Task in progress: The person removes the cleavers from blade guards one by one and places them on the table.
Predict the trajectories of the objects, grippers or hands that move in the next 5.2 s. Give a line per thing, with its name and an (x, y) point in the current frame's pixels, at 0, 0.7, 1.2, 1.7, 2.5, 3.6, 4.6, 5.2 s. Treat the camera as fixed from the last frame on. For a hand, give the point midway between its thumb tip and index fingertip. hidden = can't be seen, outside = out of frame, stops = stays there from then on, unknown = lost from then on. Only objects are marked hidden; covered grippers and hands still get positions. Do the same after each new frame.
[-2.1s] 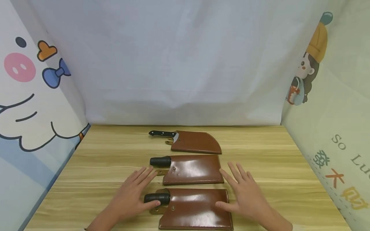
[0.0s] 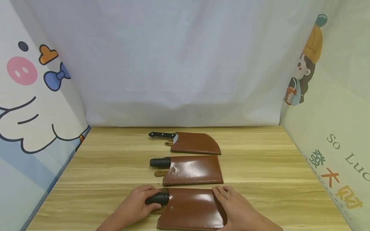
black-bladed cleaver: (160, 199) (159, 193) (157, 196) (155, 196) (161, 200) (153, 200) (147, 203) (141, 206)
brown leather blade guard: (195, 209) (195, 204) (194, 206) (196, 207) (202, 208) (213, 204) (225, 207) (230, 208)
left hand: (161, 194) (161, 190) (162, 193) (159, 191) (151, 190) (139, 186) (126, 188) (121, 192)
right hand: (208, 203) (211, 198) (210, 201) (212, 201) (217, 201) (226, 199) (238, 202) (242, 203)

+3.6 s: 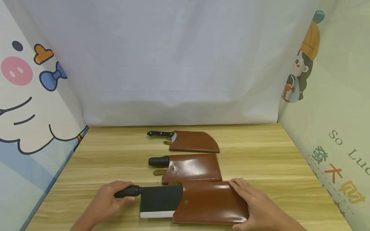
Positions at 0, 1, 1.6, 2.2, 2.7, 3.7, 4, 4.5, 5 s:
black-bladed cleaver: (152, 200) (146, 203) (140, 205) (140, 210) stops
brown leather blade guard: (212, 202) (224, 205) (229, 206) (230, 209) stops
left hand: (138, 186) (125, 188) (120, 192) (121, 196) (122, 197) (137, 175) (148, 168) (161, 158) (162, 158)
right hand: (225, 197) (236, 200) (240, 201) (243, 204) (242, 205) (233, 185) (224, 176) (209, 165) (204, 164)

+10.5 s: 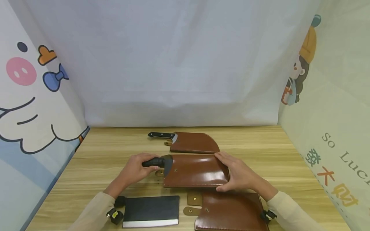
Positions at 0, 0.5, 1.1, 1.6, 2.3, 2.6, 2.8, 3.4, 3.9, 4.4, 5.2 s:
black-bladed cleaver: (162, 163) (164, 166) (162, 167) (159, 167) (154, 167) (153, 166) (152, 166) (147, 167) (146, 172) stops
brown leather blade guard: (198, 171) (200, 171) (202, 170) (205, 169) (209, 170) (211, 169) (213, 169) (221, 167) (223, 169) (222, 171) (224, 172)
left hand: (159, 160) (155, 159) (150, 158) (145, 157) (138, 157) (135, 157) (134, 156) (127, 158) (127, 162) (128, 164) (129, 166)
right hand: (212, 167) (213, 167) (216, 166) (218, 166) (221, 166) (223, 166) (226, 166) (233, 166) stops

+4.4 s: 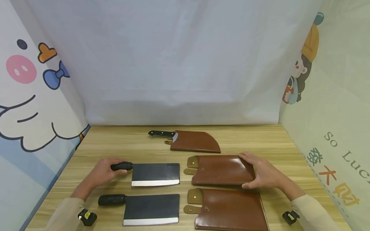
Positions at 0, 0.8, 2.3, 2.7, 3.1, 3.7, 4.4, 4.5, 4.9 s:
left hand: (129, 163) (130, 165) (157, 132) stops
right hand: (234, 166) (234, 167) (208, 139) (203, 140) (201, 141) (201, 141) (204, 139) stops

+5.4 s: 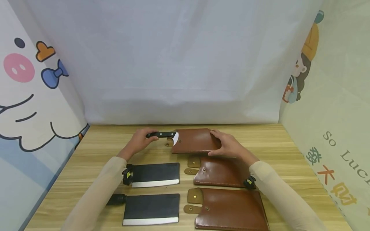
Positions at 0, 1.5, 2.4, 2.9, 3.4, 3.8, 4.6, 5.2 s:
silver cleaver with riveted handle: (167, 135) (173, 141) (168, 142) (166, 141) (163, 140) (160, 139) (156, 139) (150, 140)
curved brown leather blade guard: (197, 141) (201, 141) (205, 142) (207, 141) hidden hidden (215, 141) (220, 139)
left hand: (158, 134) (153, 135) (147, 136) (144, 135) (139, 134) (136, 134) (131, 133) (125, 135)
right hand: (206, 140) (210, 141) (213, 141) (215, 140) unknown

